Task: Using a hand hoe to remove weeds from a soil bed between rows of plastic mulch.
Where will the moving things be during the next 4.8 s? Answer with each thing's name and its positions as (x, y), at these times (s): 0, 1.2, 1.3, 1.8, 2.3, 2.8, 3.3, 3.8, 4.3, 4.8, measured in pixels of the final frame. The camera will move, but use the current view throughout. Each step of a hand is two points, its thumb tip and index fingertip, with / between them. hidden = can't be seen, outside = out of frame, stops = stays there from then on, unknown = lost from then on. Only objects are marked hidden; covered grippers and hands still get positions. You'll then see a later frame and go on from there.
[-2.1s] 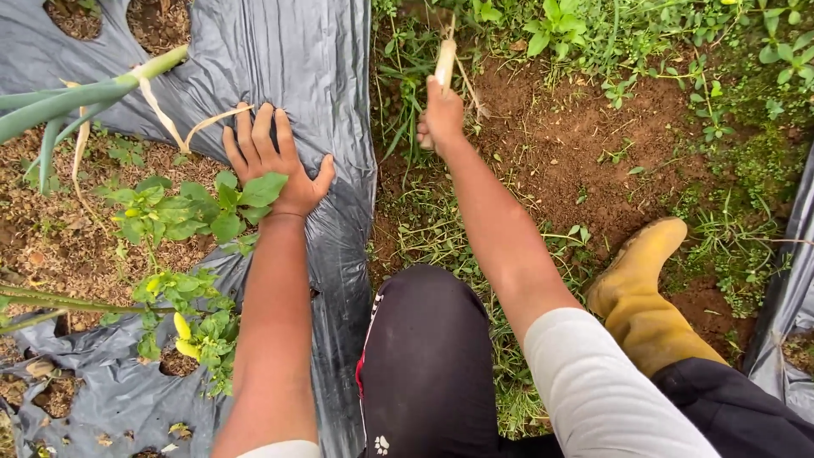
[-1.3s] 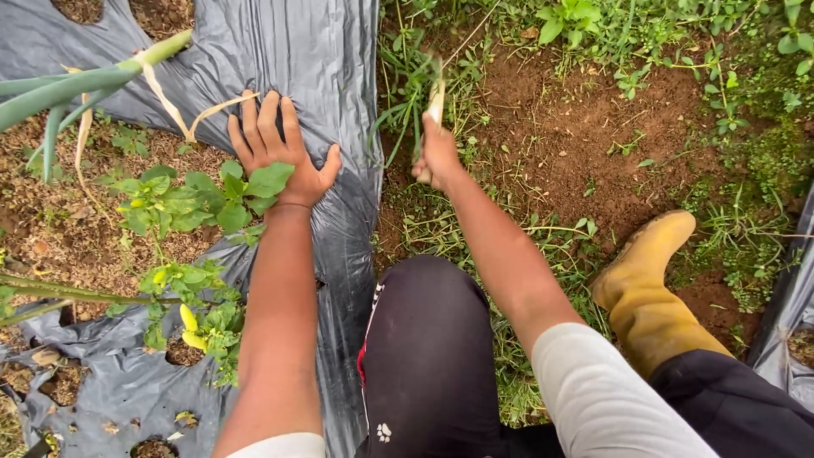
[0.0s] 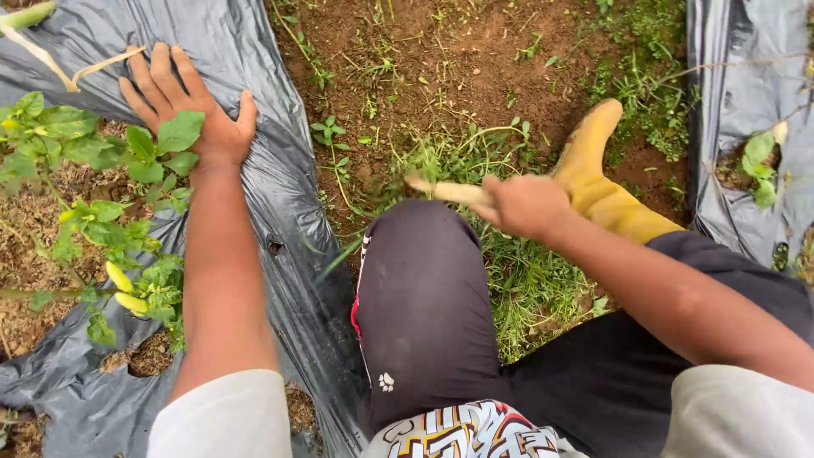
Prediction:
hand hoe with pale wooden handle: (452, 192) (428, 136) (433, 139) (452, 119) outside (532, 13) (483, 59) (460, 100) outside (557, 19)
left hand: (253, 80)/(176, 48) (246, 93)/(171, 58) (245, 91)/(173, 58) (240, 89)/(169, 55) (241, 91)/(168, 57) (240, 90)/(168, 57) (243, 90)/(172, 54) (239, 94)/(171, 58) stops
right hand: (469, 205)/(497, 205) (440, 154)/(442, 166) (441, 158)/(444, 166) (457, 142)/(457, 154) (513, 23)/(500, 38) (510, 44)/(502, 57) (475, 87)/(471, 96) (462, 126)/(461, 137) (537, 5)/(519, 17) (538, 40)/(527, 48)

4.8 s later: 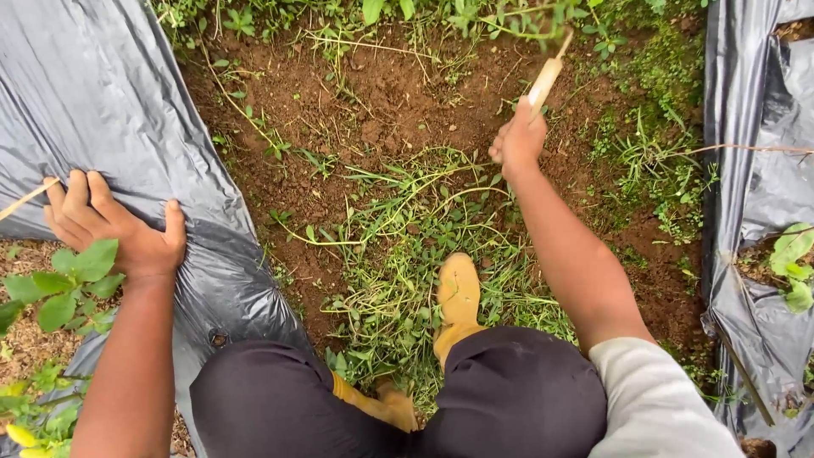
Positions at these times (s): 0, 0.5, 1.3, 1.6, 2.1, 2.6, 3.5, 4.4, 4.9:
hand hoe with pale wooden handle: (546, 79) (505, 90) (527, 64) (491, 23) (515, 65) (477, 77) (515, 16) (532, 65) (430, 145)
right hand: (523, 102)/(510, 110) (490, 115)/(481, 125) (508, 85)/(490, 97) (474, 48)/(460, 68) (490, 88)/(478, 98) (467, 104)/(461, 121) (495, 46)/(491, 56) (511, 92)/(504, 102) (438, 172)/(438, 192)

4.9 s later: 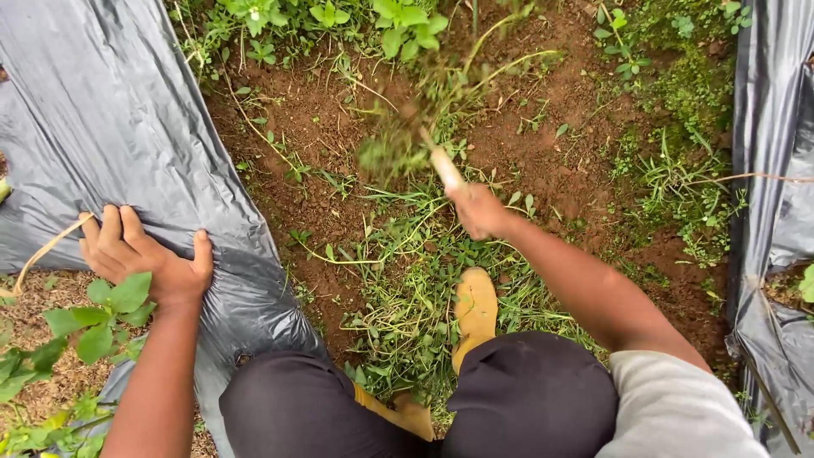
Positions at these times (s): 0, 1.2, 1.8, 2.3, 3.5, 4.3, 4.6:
hand hoe with pale wooden handle: (444, 165) (530, 85) (436, 167) (465, 72) (397, 186) (466, 236) (565, 139)
right hand: (452, 192)/(453, 212) (515, 113)/(502, 134) (447, 194)/(443, 201) (458, 96)/(447, 121) (408, 206)/(411, 226) (477, 256)/(482, 277) (553, 162)/(534, 189)

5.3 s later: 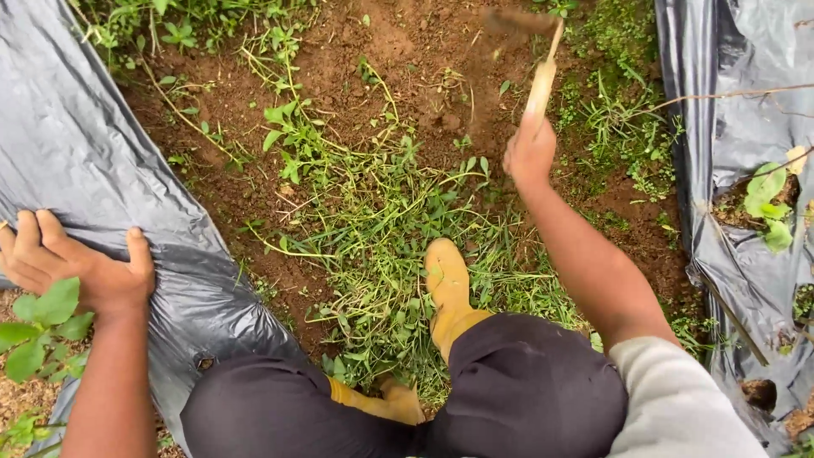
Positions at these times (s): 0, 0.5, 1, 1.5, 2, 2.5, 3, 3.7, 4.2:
hand hoe with pale wooden handle: (542, 85) (532, 137) (530, 9) (503, 37) (480, 63) outside (517, 11) (446, 41) (416, 21)
right hand: (528, 114)/(513, 129) (519, 163)/(512, 167) (521, 17)/(500, 42) outside/(531, 15) (476, 92)/(472, 108) outside (501, 35)/(487, 52) (439, 76)/(430, 90) (414, 54)/(405, 75)

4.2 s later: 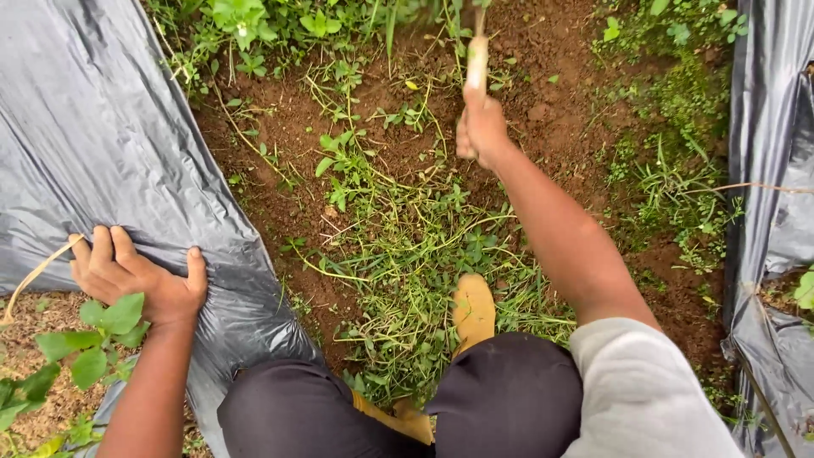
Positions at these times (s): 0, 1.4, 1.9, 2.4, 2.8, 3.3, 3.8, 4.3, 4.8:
hand hoe with pale wooden handle: (477, 61) (436, 27) (420, 130) (452, 51) (451, 69) (448, 75) (437, 84) (470, 38) (446, 80)
right hand: (470, 92)/(459, 112) (429, 44)/(421, 73) (426, 161)/(417, 175) (443, 79)/(432, 98) (439, 94)/(429, 109) (442, 101)/(436, 125) (422, 109)/(415, 118) (448, 67)/(438, 75) (436, 108)/(431, 127)

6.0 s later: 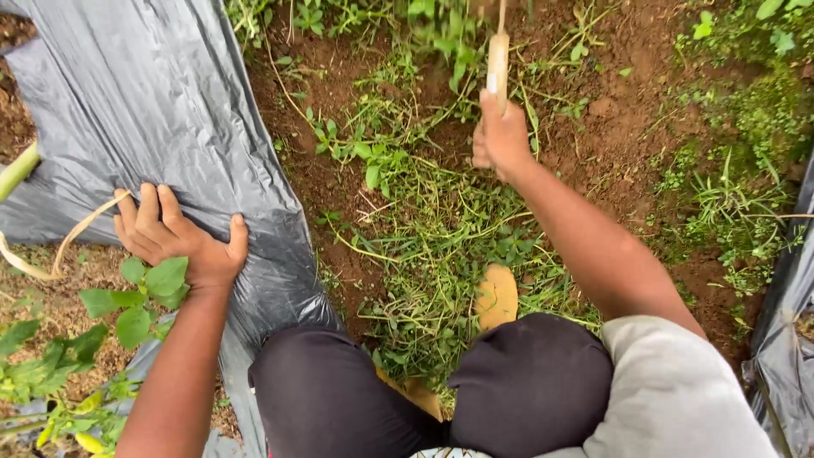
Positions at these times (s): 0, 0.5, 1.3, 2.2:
hand hoe with pale wooden handle: (497, 61) (606, 13) (532, 21) (481, 12)
right hand: (487, 96)/(476, 113) (586, 13)/(553, 45) (519, 55)/(501, 86) (483, 32)/(467, 66)

